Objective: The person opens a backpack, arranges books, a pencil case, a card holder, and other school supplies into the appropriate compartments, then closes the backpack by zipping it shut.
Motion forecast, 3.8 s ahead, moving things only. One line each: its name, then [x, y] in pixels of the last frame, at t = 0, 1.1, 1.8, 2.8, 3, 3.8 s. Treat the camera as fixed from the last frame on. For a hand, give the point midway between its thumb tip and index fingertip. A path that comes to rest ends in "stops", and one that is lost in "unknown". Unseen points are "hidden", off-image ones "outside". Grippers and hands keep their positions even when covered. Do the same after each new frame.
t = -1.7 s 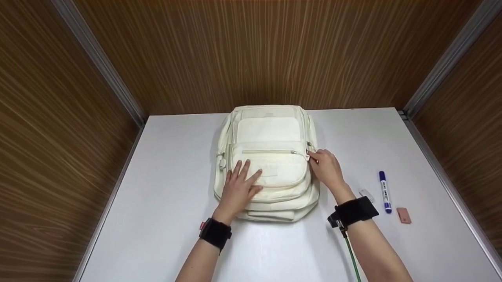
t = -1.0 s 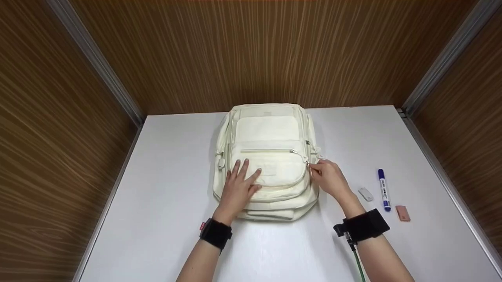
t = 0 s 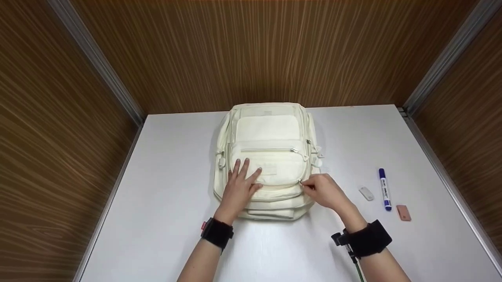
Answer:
left hand: [266, 176] [266, 177] [270, 183] [261, 184] [255, 182] [234, 173]
right hand: [307, 186] [274, 191] [270, 191] [286, 182] [286, 181] [290, 179]

